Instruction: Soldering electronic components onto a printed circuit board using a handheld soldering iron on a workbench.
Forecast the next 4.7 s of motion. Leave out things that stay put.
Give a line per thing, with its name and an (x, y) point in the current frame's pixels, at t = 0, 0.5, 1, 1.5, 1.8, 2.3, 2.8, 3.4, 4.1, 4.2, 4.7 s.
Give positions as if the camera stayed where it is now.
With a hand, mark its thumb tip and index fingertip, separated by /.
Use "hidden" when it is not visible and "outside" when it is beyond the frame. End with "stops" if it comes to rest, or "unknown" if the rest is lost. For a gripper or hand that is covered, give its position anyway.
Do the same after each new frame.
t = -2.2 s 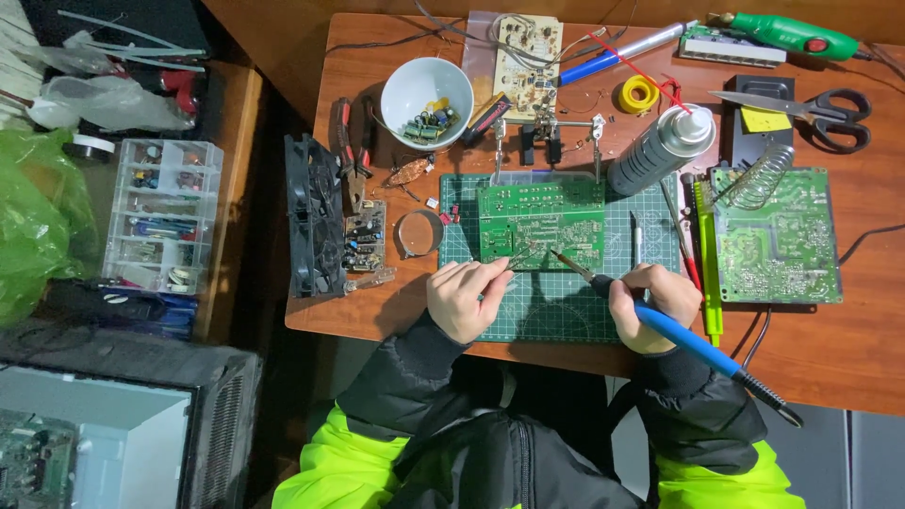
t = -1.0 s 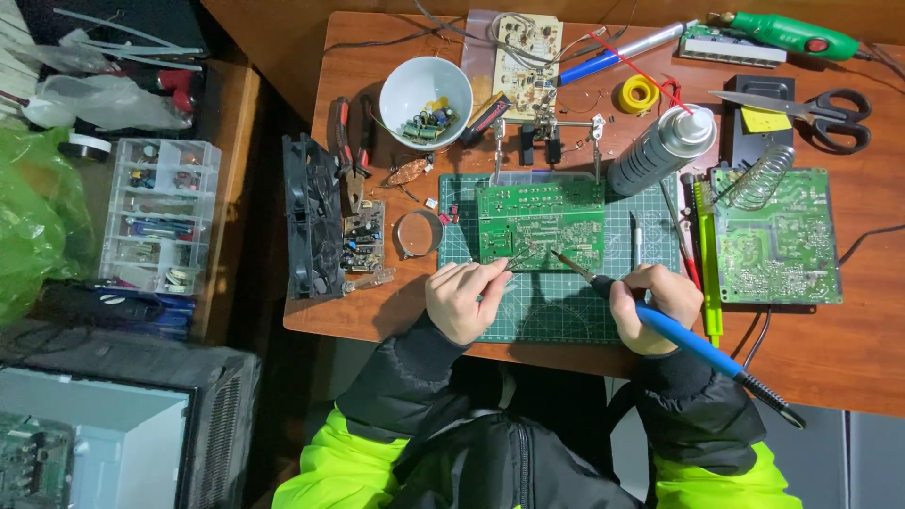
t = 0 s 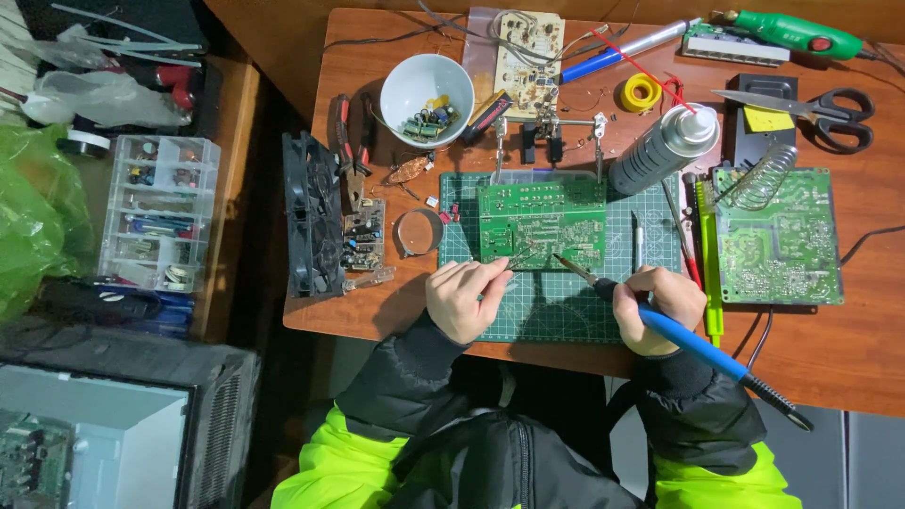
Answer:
blue-handled soldering iron: (672, 331) (672, 330) (670, 330) (670, 331) (669, 331) (667, 331) (689, 340) (690, 350) (687, 354) (687, 353) (692, 345)
thin metal tweezers: (512, 260) (512, 260) (512, 260) (510, 261) (510, 261) (510, 261) (510, 266) (512, 290) stops
left hand: (509, 270)/(509, 263) (510, 270)/(509, 263) (509, 270)/(508, 263) (508, 271)/(507, 263) (507, 270)/(508, 262) (508, 270)/(508, 263) (506, 275)/(509, 264) (507, 293)/(512, 291) stops
right hand: (619, 279)/(622, 301) (623, 278)/(625, 299) (619, 278)/(623, 299) (623, 278)/(625, 298) (620, 275)/(623, 297) (621, 275)/(620, 294) (651, 292)/(649, 310) (652, 308)/(649, 318) (648, 310)/(648, 322) (648, 308)/(646, 320) (655, 301)/(651, 314)

